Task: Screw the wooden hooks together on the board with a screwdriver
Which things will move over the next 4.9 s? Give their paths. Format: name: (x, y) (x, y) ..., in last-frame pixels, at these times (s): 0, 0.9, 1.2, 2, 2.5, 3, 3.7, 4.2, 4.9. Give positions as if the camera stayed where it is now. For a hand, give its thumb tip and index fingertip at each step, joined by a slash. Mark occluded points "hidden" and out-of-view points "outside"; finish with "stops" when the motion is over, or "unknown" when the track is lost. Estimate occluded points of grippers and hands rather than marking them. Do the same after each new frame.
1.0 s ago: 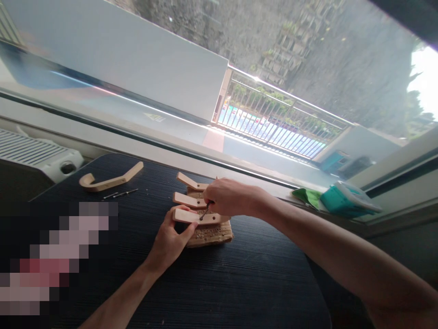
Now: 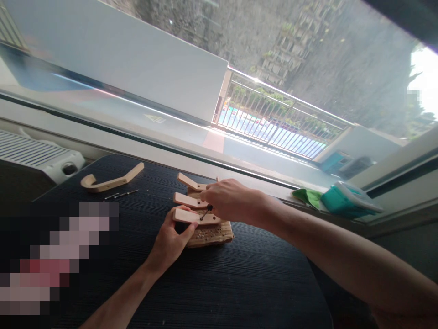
right hand: (213, 204)/(206, 205) (208, 206)/(205, 209) (210, 205)/(211, 212) (214, 203)/(210, 207) (213, 204)/(210, 208) (211, 203)/(213, 206) (211, 203)/(211, 209) (216, 201)/(215, 208) (216, 203)/(207, 203)

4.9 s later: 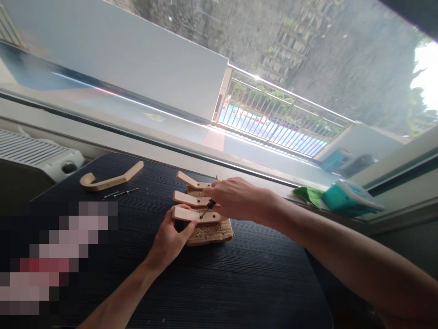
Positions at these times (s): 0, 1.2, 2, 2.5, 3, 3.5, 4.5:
small black-handled screwdriver: (211, 205) hidden (215, 199) (220, 204) (226, 201) (222, 198) (222, 200)
wooden board with three hooks: (207, 221) (209, 224) (220, 223) (223, 221) (216, 217) stops
left hand: (196, 219)/(189, 209) (194, 222)/(201, 216) (215, 205)/(210, 197) (222, 197)/(222, 192) (232, 201)/(229, 196) (227, 182)/(224, 193) (222, 179)/(223, 197)
right hand: (215, 201)/(207, 201) (206, 204)/(204, 205) (214, 212)/(215, 207) (233, 210)/(228, 203) (229, 222)/(226, 214) (228, 224)/(227, 212) (225, 230)/(226, 212)

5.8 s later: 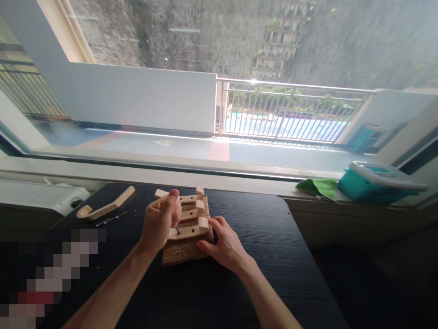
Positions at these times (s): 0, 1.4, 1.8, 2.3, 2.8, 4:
small black-handled screwdriver: (175, 226) (173, 214) (177, 225) (173, 216) (176, 221) (174, 209)
left hand: (176, 190)/(169, 217) (171, 188)/(176, 216) (183, 191)/(188, 204) (173, 189)/(175, 209) (181, 195)/(176, 210) (183, 199)/(182, 198)

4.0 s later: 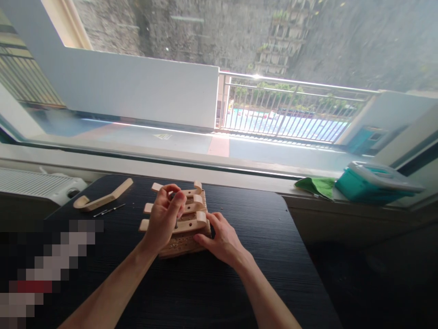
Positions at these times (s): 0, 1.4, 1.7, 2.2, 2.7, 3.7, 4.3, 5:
small black-handled screwdriver: (173, 201) (172, 208) (175, 215) (175, 209) (175, 217) (172, 214) (157, 219) (160, 220)
wooden board with three hooks: (184, 222) (184, 222) (185, 222) (185, 222) (185, 222) (169, 234) (155, 236) (171, 232)
left hand: (182, 191)/(181, 191) (171, 193)/(179, 196) (177, 195)/(177, 199) (174, 192)/(174, 198) (176, 192)/(176, 196) (174, 218)/(178, 214) (148, 232)/(141, 216) (165, 232)/(163, 221)
right hand: (197, 237)/(200, 217) (198, 238)/(200, 218) (197, 238)/(200, 217) (198, 237)/(200, 218) (198, 237)/(200, 217) (171, 214)/(169, 217) (163, 214)/(167, 220) (163, 214)/(167, 218)

